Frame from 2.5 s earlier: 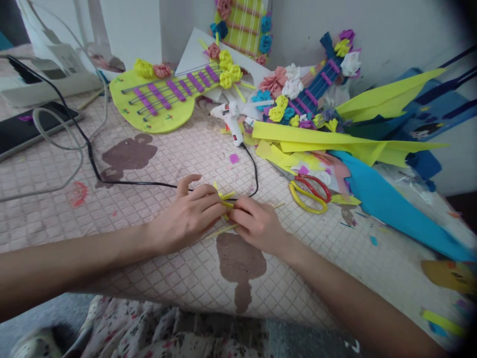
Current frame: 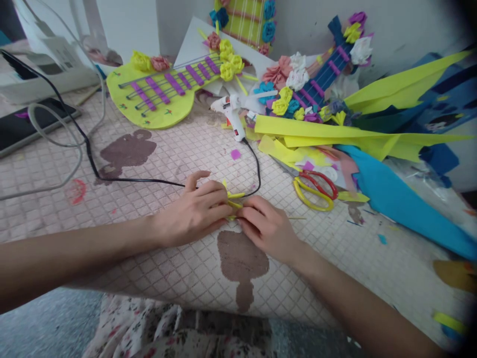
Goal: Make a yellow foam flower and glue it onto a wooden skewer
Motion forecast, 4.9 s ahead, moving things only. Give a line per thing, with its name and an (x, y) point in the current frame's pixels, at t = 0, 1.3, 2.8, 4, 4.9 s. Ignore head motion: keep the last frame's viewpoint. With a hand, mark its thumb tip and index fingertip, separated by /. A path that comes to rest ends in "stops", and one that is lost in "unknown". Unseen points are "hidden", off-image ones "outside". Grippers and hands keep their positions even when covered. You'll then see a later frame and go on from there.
yellow foam flower: (233, 202) (227, 193) (233, 207) stops
left hand: (228, 216)/(232, 214) (222, 203)/(227, 207) (220, 208)/(228, 213) (217, 202)/(231, 213) (225, 209)/(233, 211)

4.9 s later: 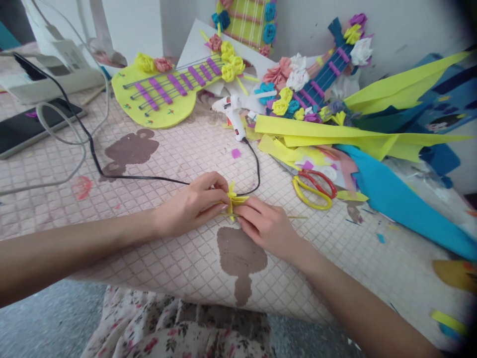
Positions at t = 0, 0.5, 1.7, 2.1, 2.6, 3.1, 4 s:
wooden skewer: (268, 216) (268, 215) (267, 213) (267, 214) (266, 213) (261, 213) (252, 219)
left hand: (224, 205)/(232, 208) (227, 212)/(230, 212) (228, 213)/(232, 212) (227, 214)/(231, 212) (227, 214)/(229, 212) (227, 213)/(228, 213) (230, 213)/(224, 215)

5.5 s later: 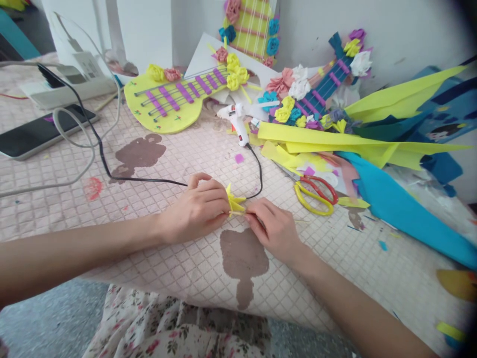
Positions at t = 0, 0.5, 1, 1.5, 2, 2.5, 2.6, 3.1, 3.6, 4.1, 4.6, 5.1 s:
wooden skewer: (269, 217) (272, 218) (268, 216) (261, 214) (263, 214) (263, 216) (263, 216) (259, 218) stops
left hand: (229, 210)/(227, 215) (223, 208)/(224, 213) (222, 208)/(228, 209) (225, 209)/(225, 212) (221, 208)/(221, 212) (219, 207)/(220, 209) (219, 207)/(218, 209) (217, 210)/(222, 211) (225, 212)/(227, 211) (225, 211)/(231, 213) (226, 210)/(229, 212) (224, 212)/(227, 215)
right hand: (248, 217)/(247, 218) (245, 215)/(243, 217) (241, 213)/(239, 214) (238, 216)/(229, 213) (243, 211)/(232, 205) (242, 215)/(231, 209) (244, 212)/(231, 208) (236, 215)/(231, 215) (239, 216)/(234, 217) (239, 216)/(234, 218) (241, 217)/(235, 221) (239, 219)/(235, 223)

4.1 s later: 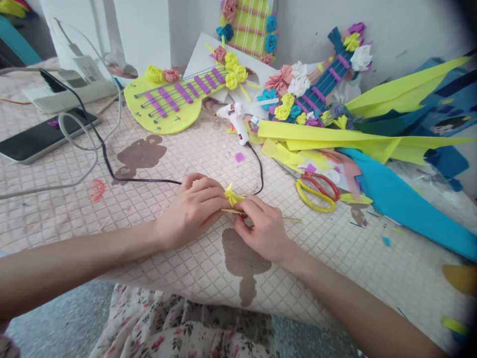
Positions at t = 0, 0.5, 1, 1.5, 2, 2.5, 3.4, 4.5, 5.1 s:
wooden skewer: (261, 215) (261, 215) (260, 217) (272, 216) (270, 221) (267, 219) (268, 216) (263, 211) (269, 190)
left hand: (226, 210)/(232, 211) (227, 209)/(230, 211) (225, 210)/(228, 213) (224, 206)/(225, 210) (222, 207)/(225, 210) (216, 210)/(219, 211) (220, 210)/(223, 212) (219, 211)/(219, 215) (218, 209)/(220, 211)
right hand: (240, 214)/(235, 216) (242, 216)/(236, 219) (240, 217)/(237, 222) (249, 211)/(240, 207) (241, 211)/(235, 212) (236, 214)/(230, 216) (232, 213)/(232, 216) (239, 212)/(236, 209) (234, 216)/(229, 215)

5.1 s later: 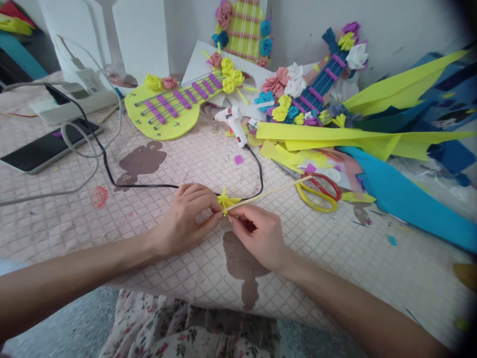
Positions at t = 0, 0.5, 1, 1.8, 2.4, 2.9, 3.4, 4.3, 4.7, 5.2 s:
yellow foam flower: (225, 202) (227, 202) (226, 202) (226, 206) (223, 213) (223, 214) (225, 214) (221, 214) stops
wooden skewer: (268, 192) (267, 191) (267, 188) (263, 199) (259, 224) (263, 229) (267, 226) (264, 227) stops
left hand: (218, 213)/(220, 214) (218, 214)/(221, 215) (218, 211)/(220, 212) (219, 215)/(220, 217) (217, 227)/(219, 228) (218, 229)/(220, 230) (221, 228)/(224, 227) (216, 228)/(217, 231) stops
right hand: (234, 218)/(229, 218) (237, 217)/(232, 221) (234, 216)/(229, 215) (238, 221)/(231, 219) (227, 229)/(232, 230) (229, 229)/(229, 233) (231, 226)/(236, 231) (228, 231)/(230, 233) stops

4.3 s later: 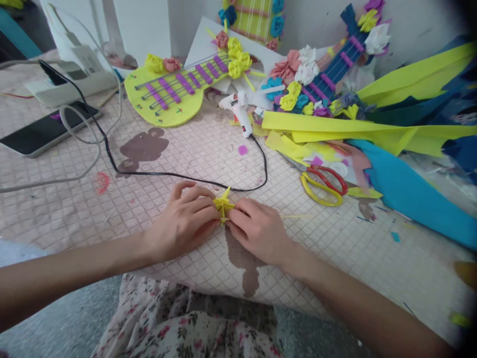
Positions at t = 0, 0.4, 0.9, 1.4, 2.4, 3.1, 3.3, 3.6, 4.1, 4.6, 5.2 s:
right hand: (230, 221)/(232, 224) (227, 221)/(231, 222) (230, 222)/(230, 224) (229, 221)/(228, 223) (230, 220)/(229, 223) (225, 230)/(224, 232) (225, 233)/(222, 235) (232, 224)/(231, 224) stops

